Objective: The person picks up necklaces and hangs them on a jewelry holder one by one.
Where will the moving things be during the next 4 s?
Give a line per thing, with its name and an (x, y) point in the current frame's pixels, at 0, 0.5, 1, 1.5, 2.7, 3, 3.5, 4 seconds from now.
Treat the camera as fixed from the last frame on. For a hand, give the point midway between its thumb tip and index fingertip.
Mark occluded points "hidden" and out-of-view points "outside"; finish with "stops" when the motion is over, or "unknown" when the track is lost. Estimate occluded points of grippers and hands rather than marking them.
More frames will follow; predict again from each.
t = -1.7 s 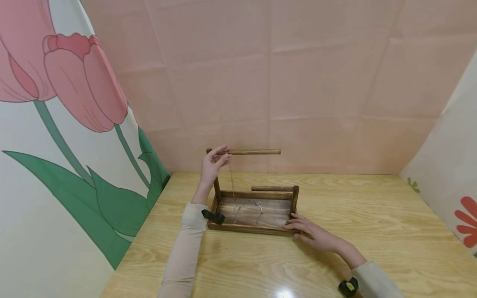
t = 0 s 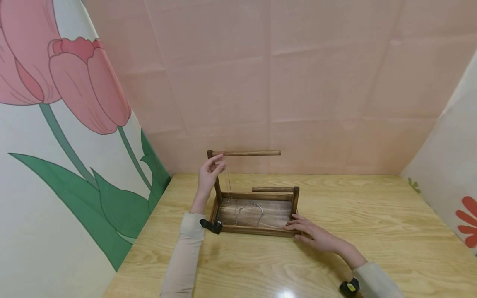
left hand: (232, 159) (232, 164) (231, 169) (234, 174) (243, 182) (245, 183) (247, 186) (248, 188)

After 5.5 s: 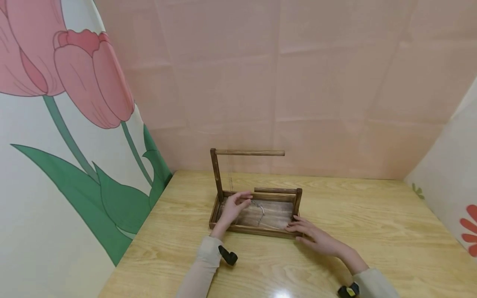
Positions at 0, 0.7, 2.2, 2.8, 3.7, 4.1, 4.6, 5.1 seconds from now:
left hand: (259, 197) (263, 204) (271, 215) (272, 218) (269, 218) (270, 215) (267, 210) (264, 208)

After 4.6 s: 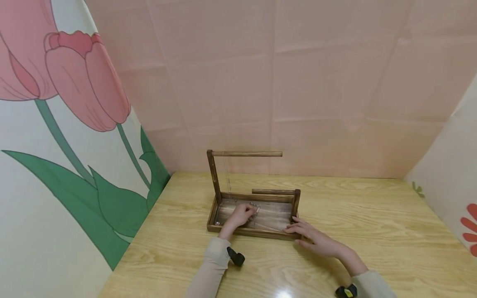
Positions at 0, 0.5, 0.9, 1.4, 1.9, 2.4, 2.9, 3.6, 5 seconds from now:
silver beaded necklace: (255, 211) (254, 212) (253, 213) (251, 214) (248, 216) (246, 215) (244, 214) (243, 211) (242, 199)
left hand: (266, 211) (263, 210) (262, 208) (263, 204) (259, 198) (258, 197) (256, 197) (256, 194) (252, 177)

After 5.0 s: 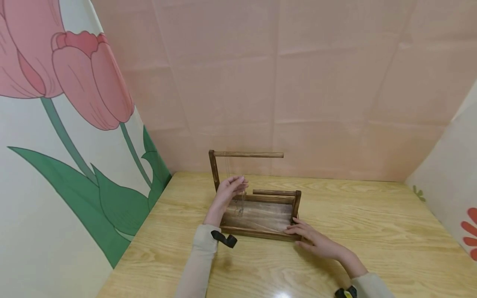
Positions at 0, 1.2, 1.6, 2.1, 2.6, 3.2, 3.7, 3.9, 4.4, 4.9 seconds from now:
silver beaded necklace: (243, 199) (251, 192) (254, 189) (260, 184) (265, 181) (270, 178) (275, 174) (275, 174) (280, 171) (283, 170)
left hand: (253, 178) (260, 168) (262, 167) (269, 164) (276, 162) (282, 159) (286, 155) (287, 154) (290, 152) (292, 152)

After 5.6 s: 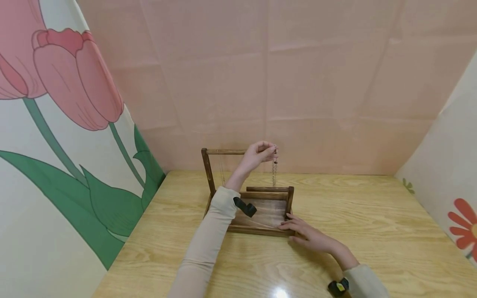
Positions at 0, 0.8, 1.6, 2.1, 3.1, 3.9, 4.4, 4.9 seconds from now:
silver beaded necklace: (274, 167) (267, 167) (261, 167) (257, 167) (248, 168) (243, 169) stops
left hand: (284, 148) (277, 146) (269, 146) (265, 147) (256, 147) (250, 148) (248, 151) (247, 157)

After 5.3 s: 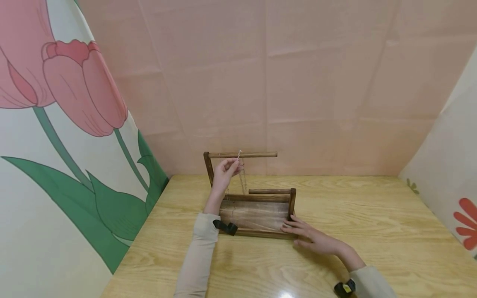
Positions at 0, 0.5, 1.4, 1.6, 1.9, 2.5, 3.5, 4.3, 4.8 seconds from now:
left hand: (247, 161) (248, 162) (247, 169) (246, 172) (245, 176) (245, 184) (242, 192) (242, 199) (241, 205)

